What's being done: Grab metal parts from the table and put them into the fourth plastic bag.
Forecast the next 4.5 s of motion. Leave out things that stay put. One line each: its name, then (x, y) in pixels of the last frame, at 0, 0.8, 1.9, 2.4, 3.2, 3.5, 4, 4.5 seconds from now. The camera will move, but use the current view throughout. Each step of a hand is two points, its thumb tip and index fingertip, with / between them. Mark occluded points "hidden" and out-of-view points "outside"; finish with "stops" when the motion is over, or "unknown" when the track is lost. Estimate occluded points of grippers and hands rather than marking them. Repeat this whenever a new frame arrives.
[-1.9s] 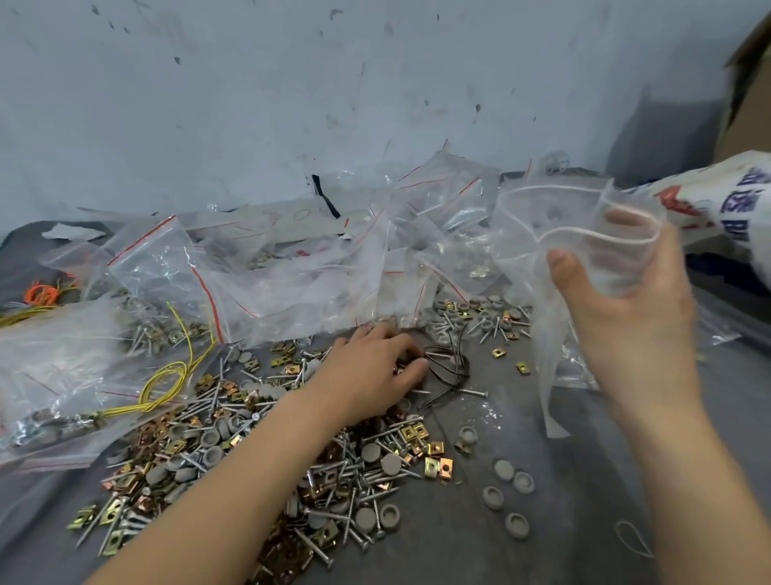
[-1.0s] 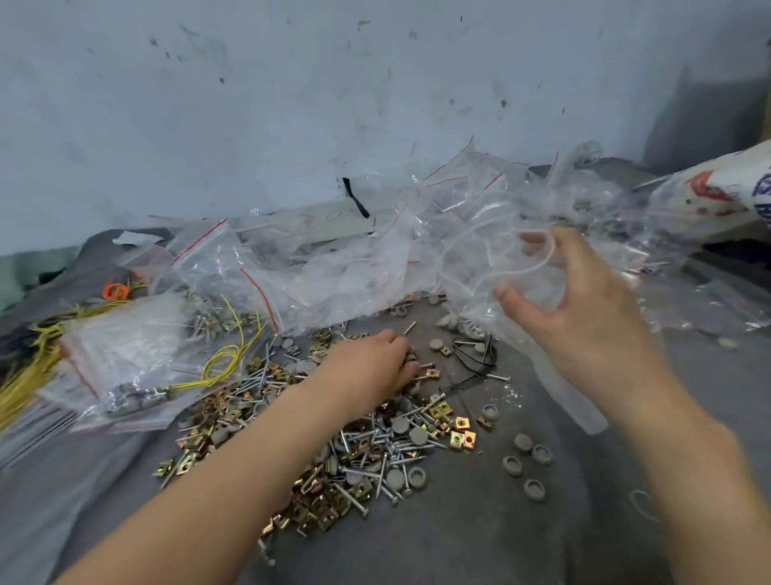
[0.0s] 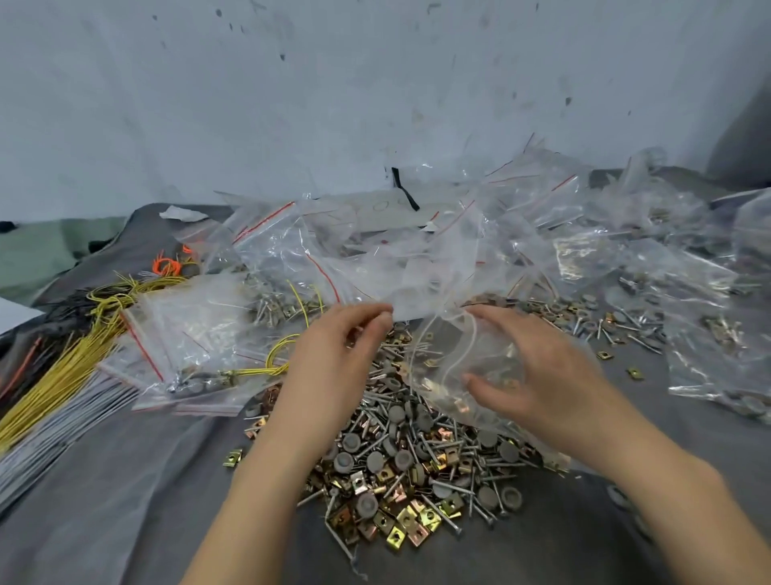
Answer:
clear zip plastic bag: (467, 368) (484, 363) (485, 369) (488, 370) (488, 369) stops
left hand: (387, 314)/(395, 306) (402, 391)/(403, 369) (409, 309)/(419, 312) (383, 344)/(384, 352) (400, 337)/(393, 339) (448, 335)/(464, 321) (386, 347)/(391, 338) (391, 364)/(388, 365)
right hand: (461, 387)/(460, 305) (482, 377)/(486, 300) (483, 387)/(485, 314) (486, 386)/(489, 312) (483, 384)/(485, 312) (482, 382)/(485, 309) (488, 381)/(493, 309) (488, 379)/(492, 307)

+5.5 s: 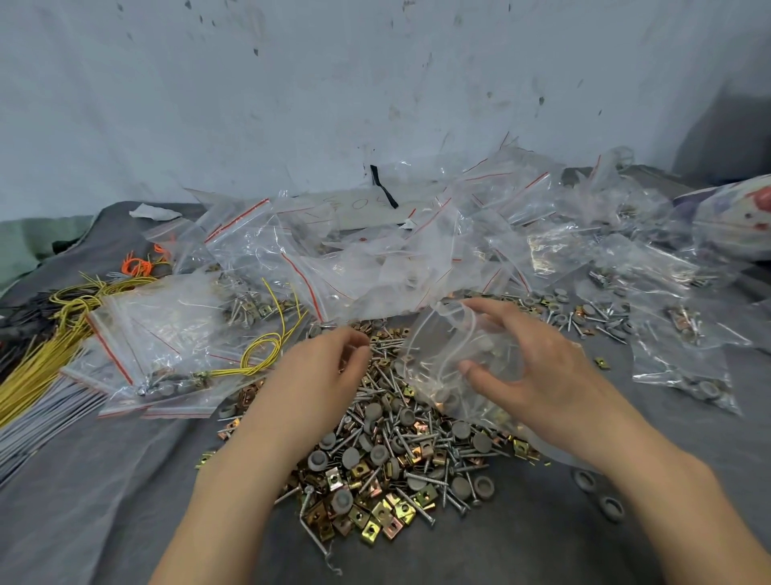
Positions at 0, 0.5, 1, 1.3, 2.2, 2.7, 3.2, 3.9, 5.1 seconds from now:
clear zip plastic bag: (460, 359) (460, 359) (458, 361) (449, 361) (448, 362) (447, 363) (446, 366) (448, 366) (455, 362)
left hand: (368, 345)/(372, 340) (391, 395)/(379, 388) (383, 400)/(374, 393) (358, 329)/(373, 326) (362, 310)/(375, 306) (346, 368)/(369, 361) (320, 364)/(343, 360) (333, 352)/(348, 346) (342, 331)/(343, 323)
right hand: (458, 374)/(460, 304) (456, 372)/(459, 302) (456, 375)/(454, 304) (447, 375)/(443, 306) (448, 374)/(446, 305) (448, 377)/(442, 307) (447, 378)/(443, 312) (449, 377)/(445, 312) (460, 370)/(454, 303)

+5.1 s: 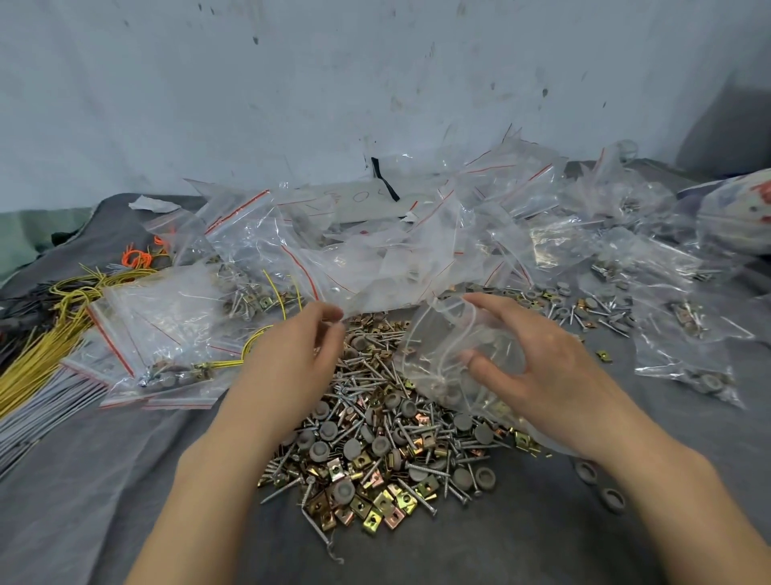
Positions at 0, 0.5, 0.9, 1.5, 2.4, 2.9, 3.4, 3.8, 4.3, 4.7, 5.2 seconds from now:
silver screw: hidden hidden (327, 378) (310, 336) hidden hidden hidden hidden hidden hidden hidden
silver screw: hidden hidden hidden hidden hidden hidden (369, 387) (363, 368) (357, 345) (352, 326) hidden
left hand: (344, 322)/(345, 315) (347, 371)/(353, 369) (335, 374)/(345, 370) (311, 328)/(328, 322) (418, 336)/(437, 328) (356, 334)/(367, 325) (370, 385)/(375, 373) (364, 348)/(372, 349) (367, 344)/(375, 331) (343, 314)/(362, 319) (421, 329)/(427, 315)
right hand: (462, 361)/(457, 294) (445, 373)/(444, 296) (443, 384)/(450, 304) (450, 374)/(459, 306) stops

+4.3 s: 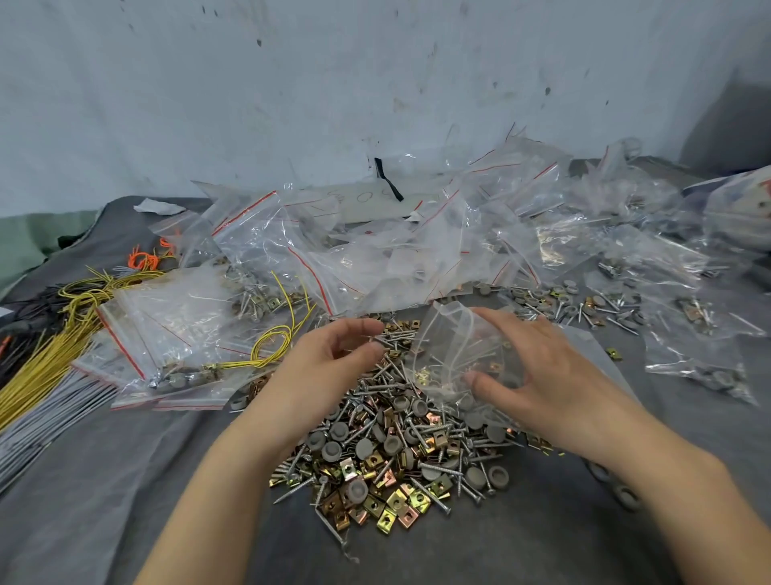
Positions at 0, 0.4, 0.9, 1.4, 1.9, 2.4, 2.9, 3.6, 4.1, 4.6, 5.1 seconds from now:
silver screw: (367, 345) (362, 326) hidden hidden hidden hidden hidden hidden hidden hidden hidden
silver screw: hidden hidden hidden hidden (377, 392) (385, 331) (377, 329) (366, 325) (422, 344) hidden hidden
left hand: (377, 344)/(385, 331) (353, 314)/(372, 319) (432, 329)/(437, 314) (378, 361)/(381, 352) (379, 380)/(386, 375) (379, 336)/(384, 337) (362, 332)/(389, 316) (357, 323)/(371, 318) (414, 340)/(427, 322) (388, 342)/(396, 321) (404, 402)/(403, 383)

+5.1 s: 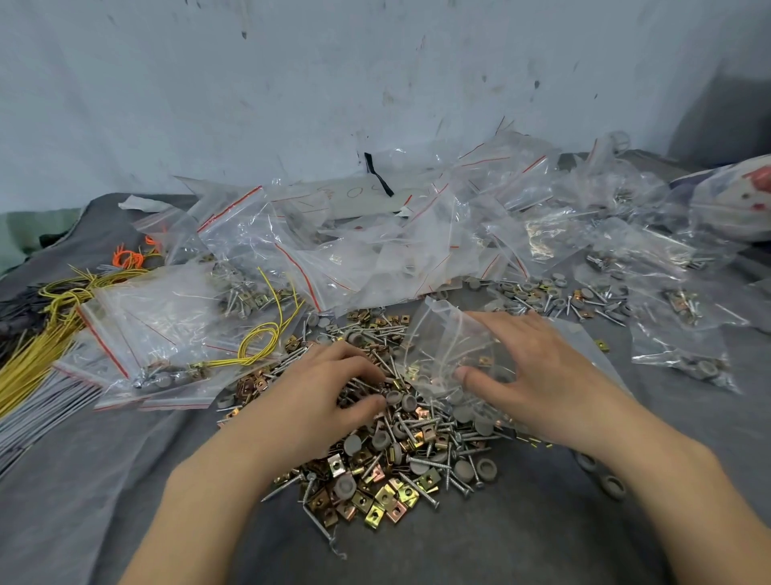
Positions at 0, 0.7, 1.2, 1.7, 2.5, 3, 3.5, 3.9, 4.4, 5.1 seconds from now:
silver screw: hidden (361, 386) (350, 371) (363, 348) (354, 316) (398, 340) hidden hidden hidden hidden
left hand: (392, 397)/(392, 378) (357, 377)/(372, 374) (358, 371)/(353, 369) (365, 351)/(372, 338) (361, 325)/(382, 321) (382, 325)/(392, 319) (365, 329)/(371, 311) (379, 387)/(391, 368) (375, 365)/(382, 342) (361, 334)/(387, 339)

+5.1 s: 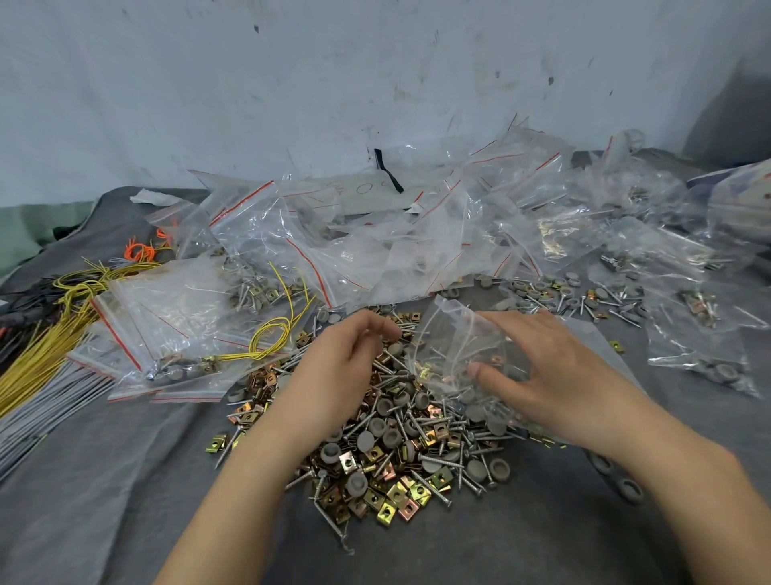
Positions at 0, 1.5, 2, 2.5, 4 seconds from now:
silver screw: hidden (366, 323) (409, 325) hidden hidden
left hand: (373, 331)/(400, 336) (383, 319)/(390, 321) (394, 305)/(414, 287) (392, 368)/(399, 356) (370, 312)/(381, 317)

